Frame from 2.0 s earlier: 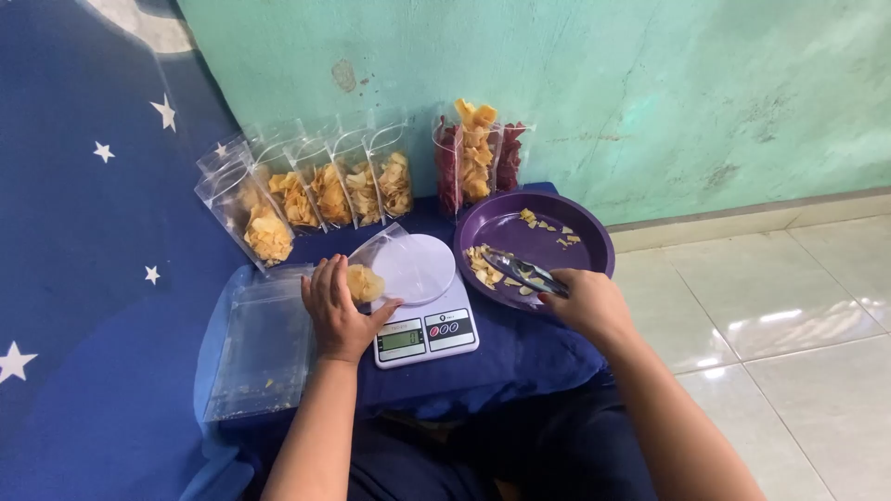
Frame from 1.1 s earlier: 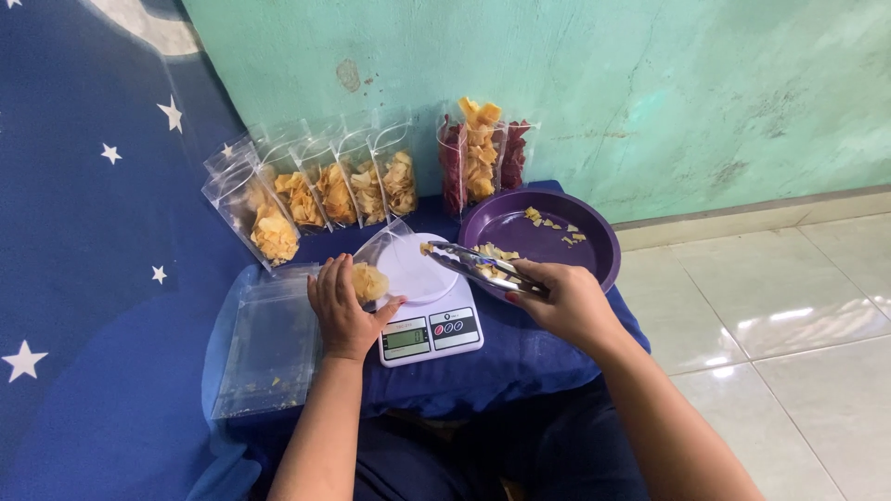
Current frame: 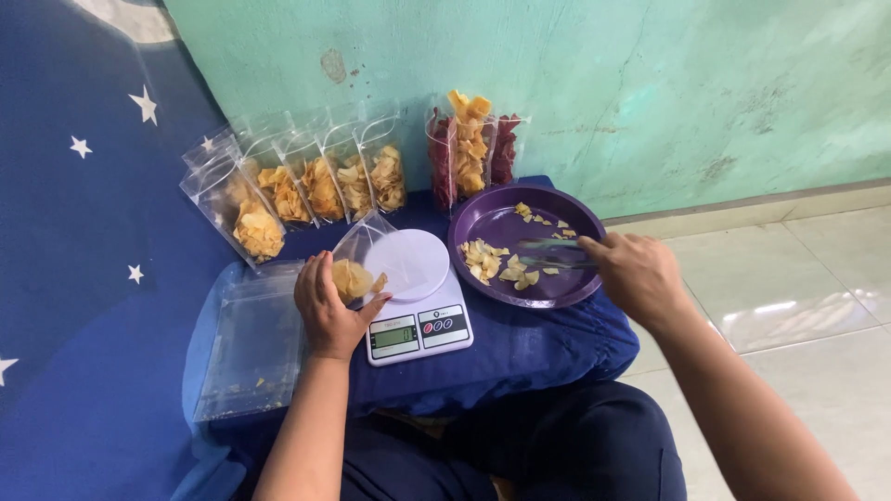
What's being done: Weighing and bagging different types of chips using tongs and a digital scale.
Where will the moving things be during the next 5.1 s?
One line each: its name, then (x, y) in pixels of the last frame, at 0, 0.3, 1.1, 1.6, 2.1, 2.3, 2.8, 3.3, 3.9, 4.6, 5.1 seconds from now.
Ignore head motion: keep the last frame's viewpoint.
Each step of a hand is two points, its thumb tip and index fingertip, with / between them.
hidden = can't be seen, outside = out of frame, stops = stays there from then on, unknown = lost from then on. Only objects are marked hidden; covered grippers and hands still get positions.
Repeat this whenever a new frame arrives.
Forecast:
metal tongs: (560, 253) (573, 271) (548, 270) (541, 256) (476, 263) (466, 269) (434, 253) (525, 252) (527, 266) (531, 270) (533, 254)
clear zip pouch of pale yellow chips: (359, 263) (362, 263) (364, 264) (364, 266) (365, 267) (364, 267) (360, 267) (331, 259) (335, 259) (344, 258) (369, 259)
left hand: (396, 297)/(331, 256) (396, 295)/(334, 255) (395, 296)/(334, 255) (397, 297)/(335, 258) (395, 297)/(334, 259) (395, 296)/(334, 258) (395, 294)/(331, 259) (370, 283)/(310, 257) (377, 292)/(317, 254) (383, 289)/(325, 255) (395, 292)/(348, 256)
right hand: (605, 258)/(581, 239) (616, 273)/(594, 258) (585, 271)/(566, 259) (579, 279)/(567, 251) (510, 294)/(503, 262) (495, 301)/(491, 269) (470, 279)/(461, 247) (553, 282)/(541, 241) (565, 270)/(541, 255) (566, 280)/(549, 263) (572, 270)/(555, 244)

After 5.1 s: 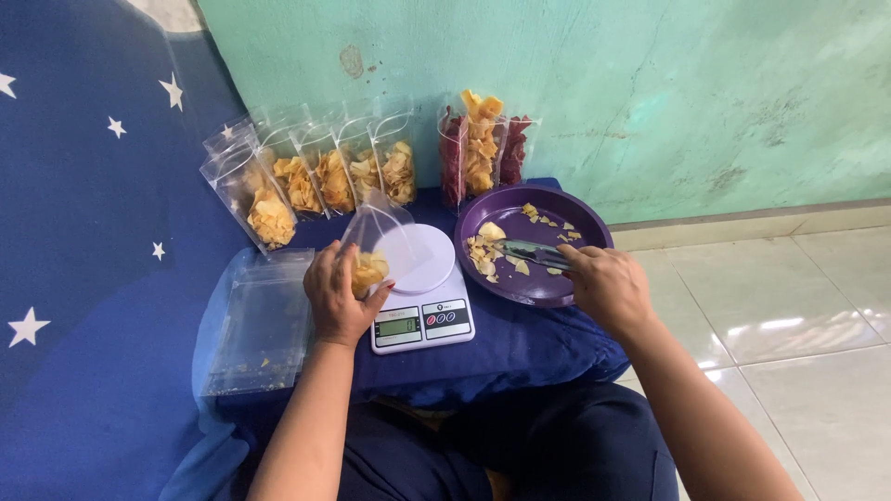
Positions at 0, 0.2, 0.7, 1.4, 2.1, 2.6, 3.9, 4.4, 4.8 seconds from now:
metal tongs: (537, 253) (536, 247) (533, 244) (536, 238) (502, 173) (553, 208) (633, 258) (639, 256) (630, 246)
clear zip pouch of pale yellow chips: (374, 250) (384, 258) (401, 254) (427, 244) (448, 220) (400, 218) (402, 232) stops
left hand: (398, 284)/(354, 246) (399, 285)/(366, 247) (396, 289)/(379, 239) (412, 278)/(406, 218) (451, 255)/(418, 195) (442, 251)/(363, 209) (350, 293)/(347, 266) (360, 292)/(350, 273) (473, 345)/(470, 338)
right hand: (575, 272)/(559, 245) (576, 263)/(558, 237) (582, 255)/(557, 228) (580, 238)/(558, 220) (555, 153)/(530, 156) (586, 236)/(582, 198) (623, 291)/(627, 271) (634, 291)/(634, 272) (629, 279)/(628, 258)

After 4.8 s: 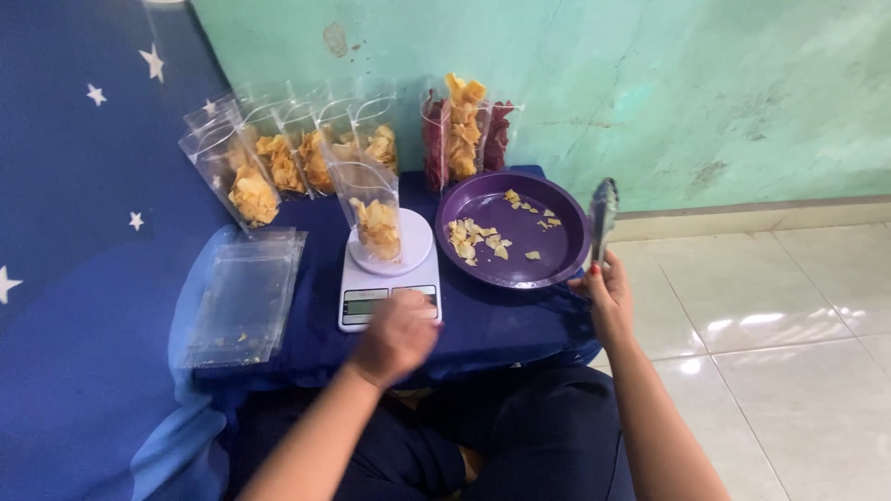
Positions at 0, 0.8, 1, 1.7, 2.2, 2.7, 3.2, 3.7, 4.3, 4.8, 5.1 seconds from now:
metal tongs: (601, 234) (604, 237) (609, 237) (611, 232) (550, 254) (517, 239) (501, 234) (514, 225) (499, 195) (489, 200) (467, 191)
left hand: (442, 324)/(439, 317) (534, 378)/(540, 346) (570, 352)/(584, 331) (478, 284)/(425, 248) (416, 255)/(324, 203) (382, 245)/(329, 191) (381, 243)/(327, 193) (384, 242)/(339, 197) (381, 245)/(342, 202) (382, 244)/(343, 202) (380, 243)/(335, 203)
right hand: (598, 265)/(599, 246) (604, 257)/(601, 243) (612, 255)/(604, 245) (611, 259)/(614, 245) (586, 278)/(571, 240) (553, 251)/(536, 227) (529, 242)/(519, 227) (539, 250)/(533, 223) (523, 226)/(524, 195) (507, 227)/(513, 200) (485, 221)/(491, 190)

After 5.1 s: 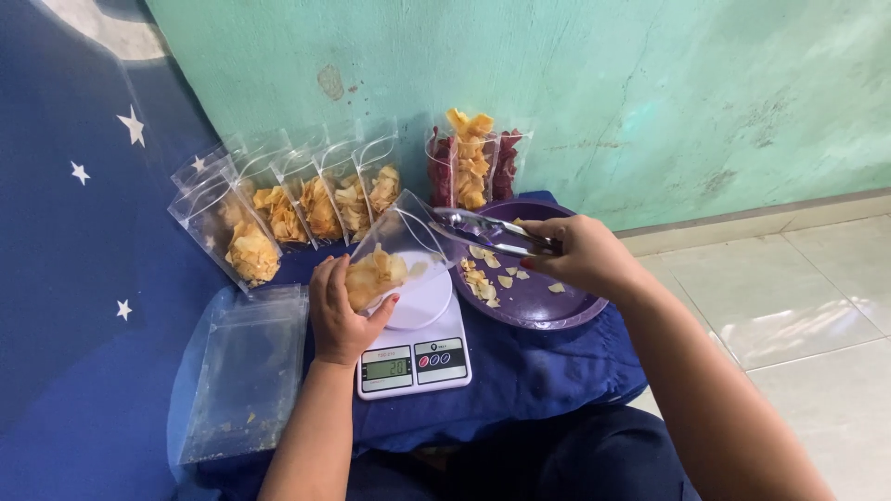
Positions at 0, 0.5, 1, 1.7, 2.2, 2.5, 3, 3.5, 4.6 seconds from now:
metal tongs: (496, 234) (543, 283) (521, 277) (535, 277) (577, 208) (556, 217) (548, 211) (549, 218) (511, 263)
clear zip pouch of pale yellow chips: (388, 259) (352, 254) (358, 256) (382, 260) (438, 247) (455, 247) (452, 249) (454, 247) (390, 265)
left hand: (399, 294)/(348, 257) (396, 294)/(337, 251) (406, 312)/(348, 255) (409, 308)/(354, 259) (441, 296)/(399, 248) (453, 299)/(413, 253) (453, 296)/(411, 252) (457, 293)/(413, 250) (419, 317)/(375, 267)
right hand: (521, 267)/(521, 230) (583, 301)/(561, 265) (558, 286)/(538, 261) (570, 298)/(557, 273) (602, 248)/(605, 216) (581, 253)/(586, 219) (576, 246)/(584, 216) (576, 249)/(577, 219) (528, 282)/(527, 261)

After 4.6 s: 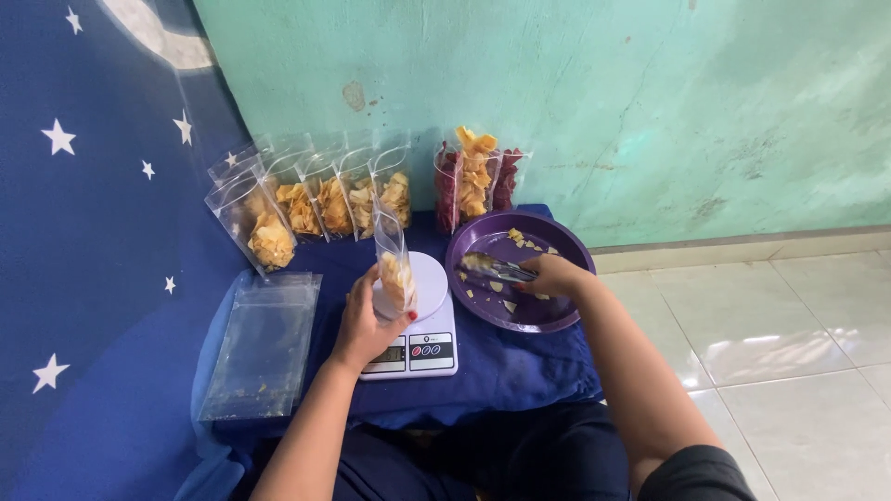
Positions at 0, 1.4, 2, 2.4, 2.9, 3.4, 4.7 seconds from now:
metal tongs: (504, 271) (536, 299) (518, 290) (519, 296) (538, 291) (548, 234) (539, 306)
clear zip pouch of pale yellow chips: (394, 264) (387, 270) (387, 270) (387, 270) (399, 255) (439, 245) (393, 259)
left hand: (416, 313)/(380, 266) (364, 320)/(355, 296) (354, 317)/(355, 295) (393, 318)/(347, 274) (438, 298)/(383, 229) (459, 278)/(415, 231) (414, 298)/(385, 268)
right hand: (519, 289)/(520, 271) (565, 326)/(554, 289) (560, 291)/(537, 276) (555, 297)/(539, 285) (566, 315)/(556, 289) (565, 274)/(572, 240) (583, 331)/(565, 300)

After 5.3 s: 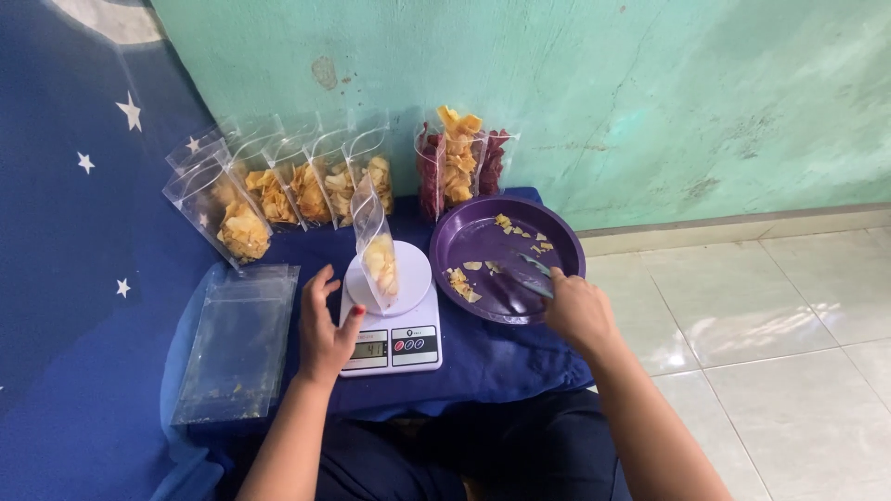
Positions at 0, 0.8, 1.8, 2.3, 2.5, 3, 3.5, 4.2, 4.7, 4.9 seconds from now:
metal tongs: (535, 277) (493, 269) (499, 281) (492, 275) (494, 274) (509, 266) (510, 227) (512, 274) (492, 253) (491, 251)
clear zip pouch of pale yellow chips: (374, 250) (374, 250) (374, 250) (374, 250) (374, 250) (394, 234) (411, 232) (380, 234) stops
left hand: (365, 308)/(329, 268) (344, 313)/(327, 284) (327, 310)/(329, 285) (368, 303)/(333, 270) (390, 307)/(346, 230) (416, 290)/(384, 216) (428, 275)/(391, 214) (411, 273)/(358, 223) stops
right hand: (548, 301)/(557, 277) (521, 283)/(518, 276) (540, 297)/(521, 273) (532, 291)/(516, 272) (533, 292)/(518, 271) (539, 300)/(534, 274) (536, 270)/(534, 231) (557, 285)/(536, 265) (528, 266)/(513, 247) (527, 269)/(515, 248)

